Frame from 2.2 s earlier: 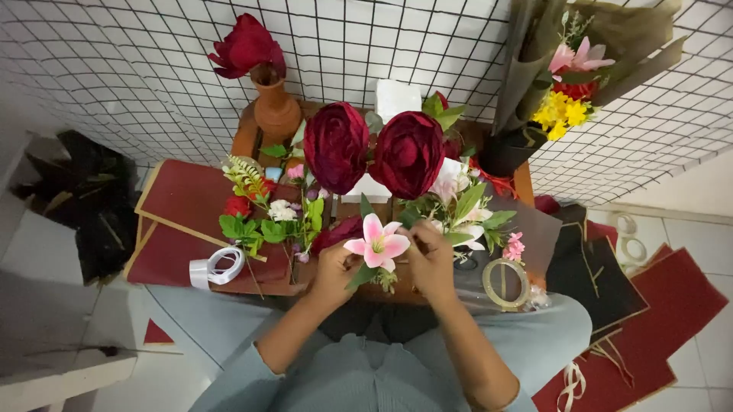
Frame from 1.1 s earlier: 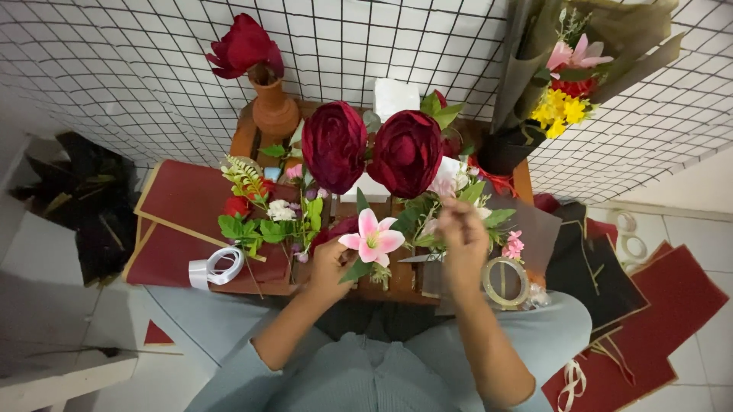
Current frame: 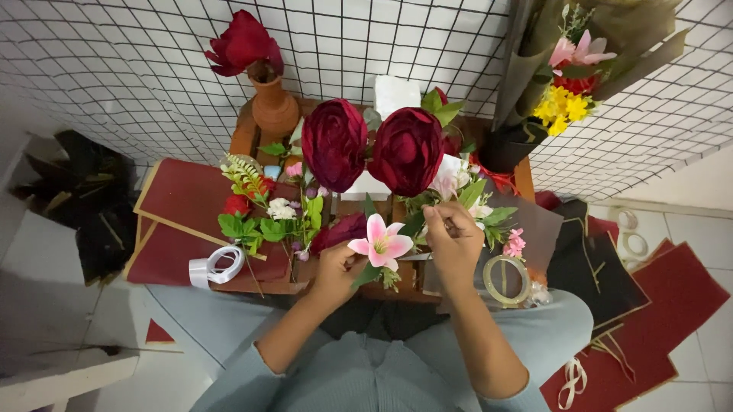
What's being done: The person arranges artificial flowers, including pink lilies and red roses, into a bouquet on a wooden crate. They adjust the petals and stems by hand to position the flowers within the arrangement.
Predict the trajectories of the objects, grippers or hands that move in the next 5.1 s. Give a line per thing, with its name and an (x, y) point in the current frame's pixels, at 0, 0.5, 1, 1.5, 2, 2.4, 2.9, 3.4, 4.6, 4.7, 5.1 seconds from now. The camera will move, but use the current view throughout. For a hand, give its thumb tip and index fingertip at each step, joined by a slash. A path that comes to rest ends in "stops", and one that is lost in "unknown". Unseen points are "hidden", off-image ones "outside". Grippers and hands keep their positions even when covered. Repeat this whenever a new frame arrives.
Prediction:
pink lily stem with green leaves: (380, 246) (377, 242) (360, 231) (368, 242) (370, 247) (367, 243) (379, 248) (378, 249) (388, 255) stops
left hand: (371, 260)/(374, 260) (372, 250)/(378, 243) (351, 259)/(352, 268) (356, 256)/(358, 265) (358, 262)/(357, 268) (357, 258)/(357, 266) (366, 260)/(370, 261) (365, 259)/(365, 268) stops
right hand: (430, 206)/(428, 216) (418, 222)/(416, 214) (452, 210)/(445, 215) (382, 242)/(378, 239) (417, 217)/(411, 235) (427, 231)/(422, 216) (396, 231)/(401, 252) (434, 215)/(428, 215) (398, 236)/(394, 227) (394, 240)/(396, 237) (420, 222)/(417, 218)

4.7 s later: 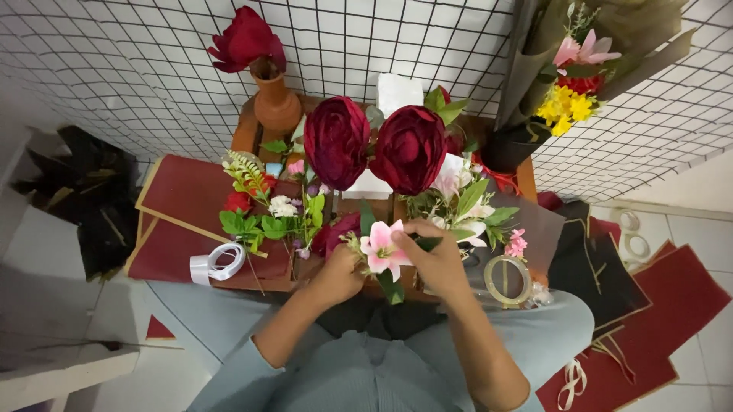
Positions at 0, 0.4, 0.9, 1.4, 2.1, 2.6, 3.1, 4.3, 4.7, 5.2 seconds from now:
pink lily stem with green leaves: (385, 251) (389, 246) (388, 251) (390, 252) (396, 257) (384, 216) (385, 219) (385, 212) (382, 213) (383, 219)
left hand: (368, 257)/(363, 266) (367, 257)/(363, 266) (370, 260)/(376, 268) (369, 261)/(365, 270) (368, 261)/(381, 268) (367, 238)/(365, 253) (365, 245)/(365, 259) (378, 251)/(380, 250) (370, 252)/(371, 253) (371, 258)/(373, 259)
right hand: (395, 236)/(397, 234) (421, 219)/(418, 215) (386, 251)/(391, 248) (419, 211)/(418, 211) (415, 220)/(409, 216) (398, 261)/(400, 232) (378, 237)/(375, 234) (381, 238)/(379, 235) (415, 231)/(397, 231) (451, 227)/(446, 231)

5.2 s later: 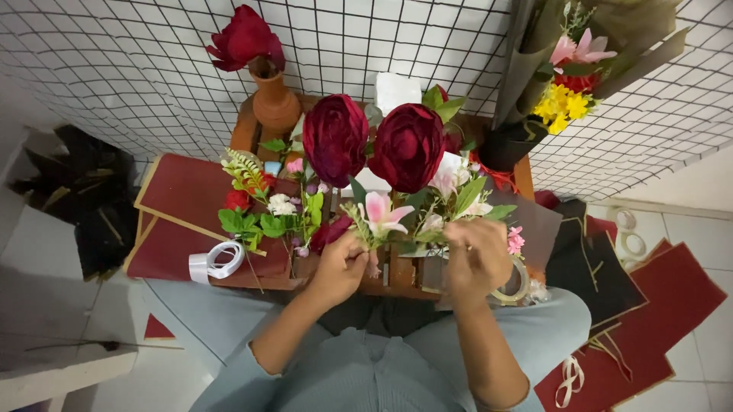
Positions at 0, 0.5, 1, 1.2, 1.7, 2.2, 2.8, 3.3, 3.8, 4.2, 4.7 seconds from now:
pink lily stem with green leaves: (383, 217) (385, 241) (383, 244) (384, 247) (386, 246) (383, 243) (391, 266) (386, 259) (385, 257) (385, 252) (386, 251)
left hand: (371, 256)/(372, 257) (364, 257)/(371, 255) (359, 257)/(369, 249) (360, 256)/(370, 249) (364, 255)/(366, 260) (362, 254)/(362, 264) (368, 260)/(362, 272) (376, 260)/(381, 264) (373, 258)/(380, 258) (373, 255)/(381, 257) (375, 256)/(384, 250)
right hand: (450, 225)/(445, 229) (390, 251)/(388, 252) (408, 231)/(406, 238) (426, 221)/(422, 218) (398, 237)/(398, 234) (408, 231)/(403, 227) (399, 231)/(394, 231) (387, 251)/(387, 246) (419, 225)/(417, 213) (446, 211)/(453, 197) (440, 206)/(440, 206)

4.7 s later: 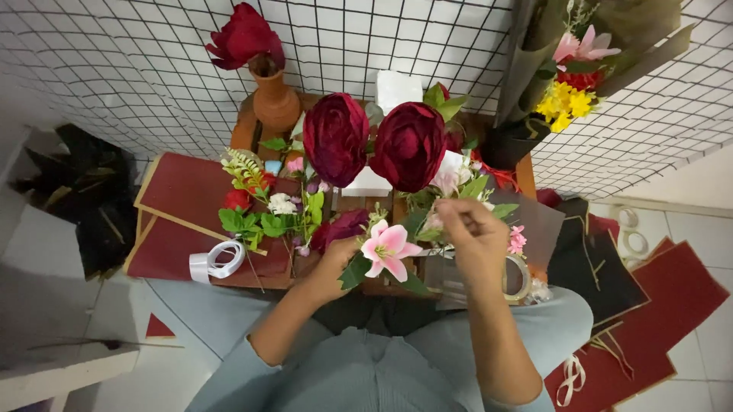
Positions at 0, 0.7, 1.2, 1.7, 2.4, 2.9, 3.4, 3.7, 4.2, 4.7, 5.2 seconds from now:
pink lily stem with green leaves: (386, 251) (386, 250) (387, 246) (396, 235) (379, 253) (382, 257) (383, 260) (383, 261) (383, 259) (382, 243) (379, 230)
left hand: (375, 255)/(385, 250) (381, 255)/(382, 260) (383, 257)/(379, 262) (364, 248)/(373, 230) (371, 245)/(368, 237) (369, 248)/(375, 240) (371, 240)/(372, 241) (371, 234)/(372, 243) (385, 237)/(375, 246) (371, 217)/(373, 230) (370, 213)/(372, 217)
right hand: (441, 206)/(441, 206) (385, 242)/(393, 245) (415, 224)/(415, 217) (407, 229)/(409, 235) (386, 251)/(394, 244) (383, 252)/(387, 245) (382, 248)/(383, 251) (381, 250)/(383, 253) (389, 246)/(388, 253) (382, 230)/(389, 241) (382, 211)/(383, 215)

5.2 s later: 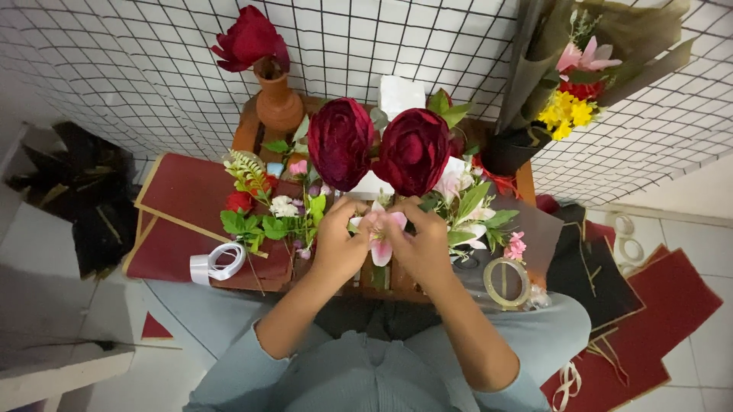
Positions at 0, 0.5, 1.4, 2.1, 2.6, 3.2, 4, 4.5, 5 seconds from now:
left hand: (372, 215)/(374, 220) (373, 210)/(374, 217) (371, 214)/(371, 214) (369, 215)/(371, 218) (371, 219)/(375, 222) (366, 215)/(371, 220) (369, 210)/(372, 217) (370, 212)/(369, 209) (348, 207)/(343, 199)

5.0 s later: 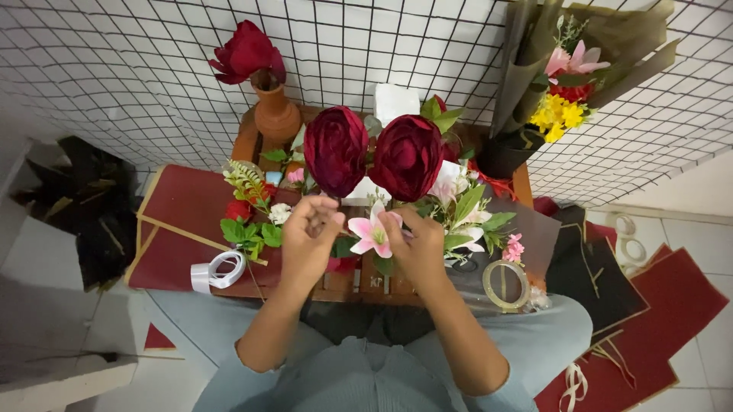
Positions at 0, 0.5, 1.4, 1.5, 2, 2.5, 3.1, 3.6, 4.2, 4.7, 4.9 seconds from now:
pink lily stem with green leaves: (374, 235) (370, 235) (371, 235) (373, 233) (374, 230) (369, 234) (376, 235) (368, 235) (372, 225) (373, 218) (371, 212)
left hand: (342, 216)/(338, 208) (351, 220)/(348, 222) (360, 230)/(354, 241) (359, 228)/(353, 240) (353, 235)/(347, 231) (362, 247)/(375, 247) (366, 247)/(373, 261) (373, 228)/(350, 229) (354, 222)/(359, 226) (351, 211)/(357, 219) (358, 213)/(346, 204)
right hand: (384, 213)/(382, 221) (376, 217)/(382, 227) (382, 219)/(383, 227) (386, 219)/(384, 226) (390, 216)/(390, 223) (377, 219)/(387, 236) (394, 213)/(397, 223) (381, 220)/(377, 212) (383, 210)/(379, 213) (376, 205)/(376, 203) (373, 195)/(379, 203)

